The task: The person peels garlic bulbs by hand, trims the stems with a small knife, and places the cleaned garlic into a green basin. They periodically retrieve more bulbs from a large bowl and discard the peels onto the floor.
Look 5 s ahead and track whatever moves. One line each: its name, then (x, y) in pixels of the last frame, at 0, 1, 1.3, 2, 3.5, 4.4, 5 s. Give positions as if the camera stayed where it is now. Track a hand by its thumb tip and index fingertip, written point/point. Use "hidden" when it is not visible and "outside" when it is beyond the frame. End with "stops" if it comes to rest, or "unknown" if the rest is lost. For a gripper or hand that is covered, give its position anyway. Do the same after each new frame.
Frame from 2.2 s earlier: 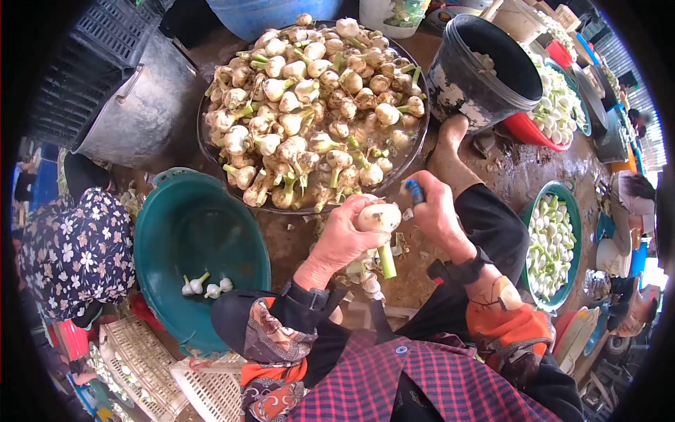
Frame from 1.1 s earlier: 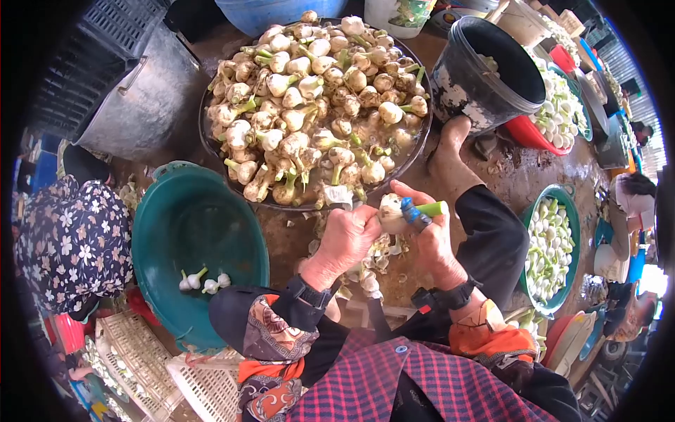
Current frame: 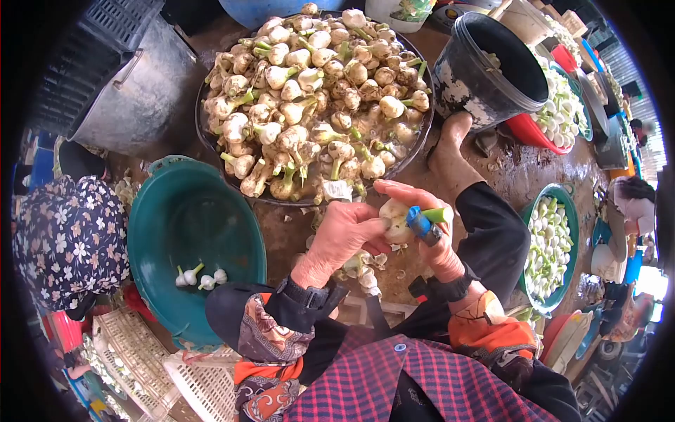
small blue-handled knife: (421, 225) (368, 134) (372, 146) (419, 174) (468, 85) (372, 190) (393, 200)
garlic bulb with long green stem: (397, 220) (372, 126) (374, 142) (378, 176) hidden hidden hidden
garlic bulb with short green stem: hidden hidden hidden hidden hidden (356, 192) (364, 206)
left hand: (385, 223)/(388, 227) (357, 190)/(360, 205) (361, 196)/(367, 194) (369, 185)/(363, 164) (370, 204)/(374, 197) (370, 201)/(355, 169) (349, 190)/(377, 190)
right hand: (422, 219)/(389, 190) (377, 131)/(365, 118) (374, 144)/(364, 134) (415, 164)/(374, 137) (467, 81)/(462, 76) (364, 180)/(364, 159) (391, 209)/(386, 174)

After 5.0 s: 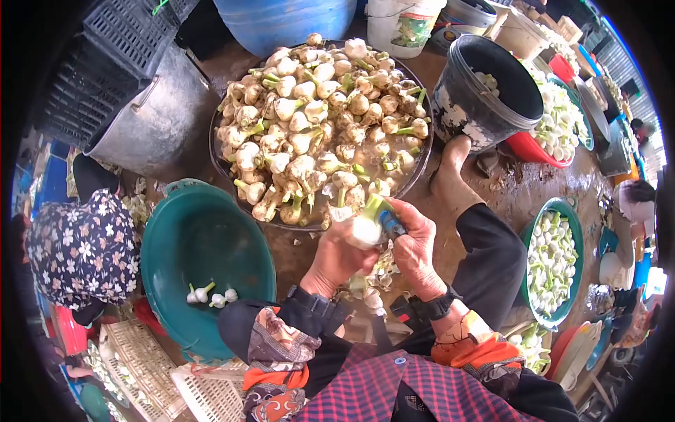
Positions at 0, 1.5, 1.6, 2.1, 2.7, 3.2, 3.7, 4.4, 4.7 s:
small blue-handled knife: (390, 224) (411, 232) (408, 236) (396, 220) (399, 251) (369, 239) (386, 266) (492, 146) (318, 119)
garlic bulb with short green stem: (364, 230) (372, 222) (373, 223) (371, 213) (349, 229) (345, 233) (361, 239) hidden hidden
left hand: (349, 216)/(375, 215) (364, 238)/(364, 196) (360, 231)/(364, 201) (362, 218)/(367, 197) (333, 207)/(348, 194) (337, 212)/(342, 195) (356, 222)/(355, 187) (346, 214)/(350, 208) (330, 206)/(333, 199)
right hand: (389, 232)/(384, 200) (397, 230)/(396, 227) (396, 231)/(391, 227) (389, 217)/(391, 209) (406, 246)/(394, 227) (371, 241)/(367, 223) (380, 266)/(370, 212) (486, 142)/(485, 130) (322, 115)/(312, 100)

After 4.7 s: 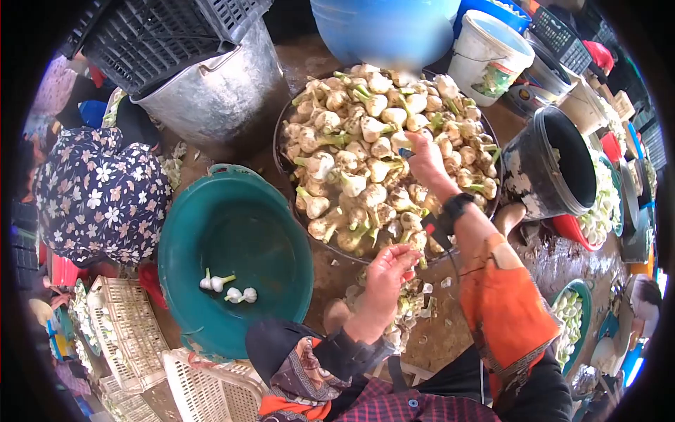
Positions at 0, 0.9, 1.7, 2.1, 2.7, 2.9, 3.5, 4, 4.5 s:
small blue-handled knife: (406, 154) (458, 275) (487, 266) (438, 284) (466, 287) (431, 295) (459, 299) (445, 285) (438, 295)
garlic bulb with short green stem: (401, 140) (410, 251) (398, 254) (400, 248) (393, 259) (390, 256) (410, 262) (406, 244) (387, 245)
left hand: (409, 256)/(411, 248) (440, 281)/(428, 243) (407, 258)/(422, 248) (428, 265)/(423, 243) (413, 255)/(428, 249) (417, 258)/(423, 248) (439, 271)/(423, 235) (441, 272)/(436, 245) (394, 257)/(421, 251)
right hand: (412, 151)/(405, 132) (458, 266)/(456, 239) (480, 267)/(480, 247) (443, 290)/(444, 273) (462, 275)/(456, 268) (432, 301)/(436, 279) (459, 291)/(463, 258) (442, 286)/(447, 280) (440, 294)/(436, 284)

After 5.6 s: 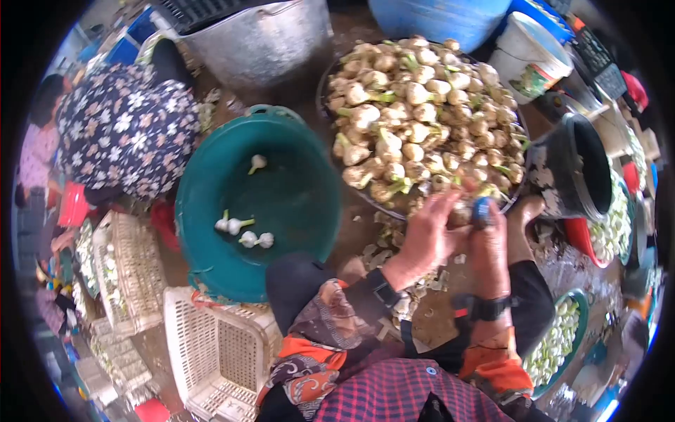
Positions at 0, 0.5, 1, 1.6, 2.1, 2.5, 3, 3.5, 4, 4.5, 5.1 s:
small blue-handled knife: (482, 212) (485, 243) (479, 237) (473, 249) (478, 250) (448, 230) (451, 234) (461, 236) (478, 266) (481, 248) (486, 234)
small garlic bulb with thin stem: (460, 213) (436, 212) (427, 224) (426, 221) (416, 209) (401, 210) (391, 210) (403, 216) (421, 225) (425, 211) (416, 215)
left hand: (463, 226)/(461, 190) (465, 235)/(457, 204) (462, 235)/(461, 214) (461, 219)/(469, 212) (434, 194)/(450, 190) (456, 215)/(453, 203) (448, 207)/(447, 205) (434, 199)/(448, 203) (449, 197)/(467, 218) (457, 207)/(460, 215) (446, 201)/(465, 201)
right hand: (476, 202)/(470, 186) (494, 229)/(476, 203) (475, 236)/(474, 221) (469, 245)/(470, 236) (477, 247)/(478, 236) (443, 242)/(456, 235) (452, 241)/(457, 224) (455, 239)/(467, 234) (476, 256)/(475, 246) (481, 255)/(484, 226) (483, 239)/(479, 227)

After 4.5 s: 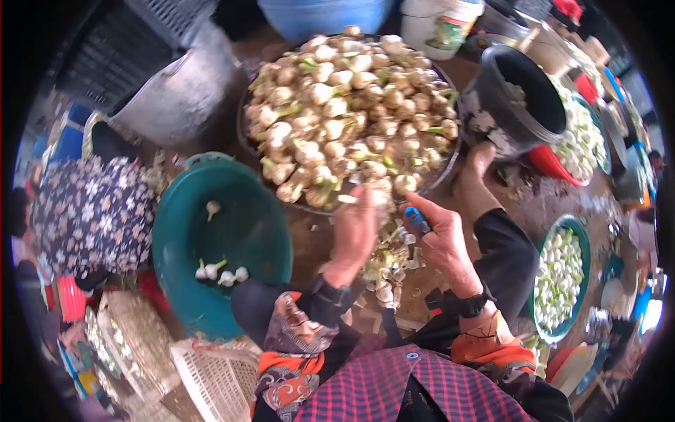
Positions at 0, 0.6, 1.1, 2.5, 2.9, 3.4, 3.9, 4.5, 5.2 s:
small blue-handled knife: (416, 219) (419, 202) (417, 222) (406, 226) (405, 180) (389, 200) (412, 206) (413, 221) (405, 234)
small garlic bulb with thin stem: (373, 198) (365, 206) (362, 203) (284, 205) (215, 255) stops
garlic bulb with green stem: hidden hidden hidden hidden hidden (375, 210) (388, 214) (378, 212) (387, 224)
left hand: (369, 189)/(382, 195) (352, 188)/(376, 181) (372, 193)/(381, 181) (287, 194)/(304, 183) (331, 194)/(327, 183) (385, 225)/(366, 189) (392, 230)/(374, 188) (364, 204)/(382, 204) (391, 222)/(396, 214)
right hand: (418, 226)/(410, 197) (417, 209)/(409, 199) (414, 219)/(410, 201) (413, 227)/(406, 216) (411, 182)/(408, 169) (388, 200)/(380, 182) (408, 200)/(405, 193) (417, 215)/(395, 209) (405, 235)/(394, 217)

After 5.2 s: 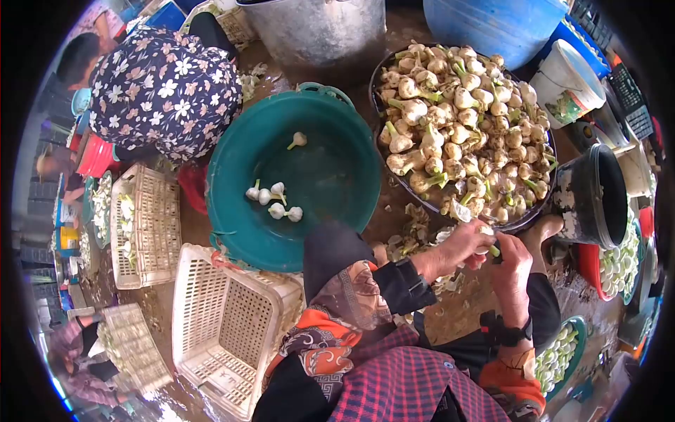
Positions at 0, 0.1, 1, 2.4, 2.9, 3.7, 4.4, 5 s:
small blue-handled knife: (496, 253) (493, 249) (521, 248) (496, 171) (587, 167) (488, 120) (525, 210) (525, 227)
small garlic bulb with thin stem: (277, 190) (277, 190) (277, 190) (314, 142) (573, 171) hidden hidden hidden
garlic bulb with green stem: (486, 237) (483, 242) (510, 243) hidden hidden hidden hidden hidden
large garlic bulb with thick green stem: hidden hidden hidden hidden hidden (491, 109) (498, 204) (495, 210)
left hand: (492, 237)/(493, 234) (487, 242)/(492, 236) (487, 239)/(489, 216) (317, 140)/(318, 138) (450, 150)/(451, 132) (484, 227)/(484, 224) (502, 226)/(496, 187) (501, 235)/(498, 186)
right hand: (494, 255)/(497, 235) (492, 256)/(495, 234) (529, 243)/(515, 232) (486, 163)/(488, 151) (572, 163)/(571, 156) (493, 123)/(490, 105) (526, 201)/(523, 180) (525, 220)/(525, 201)

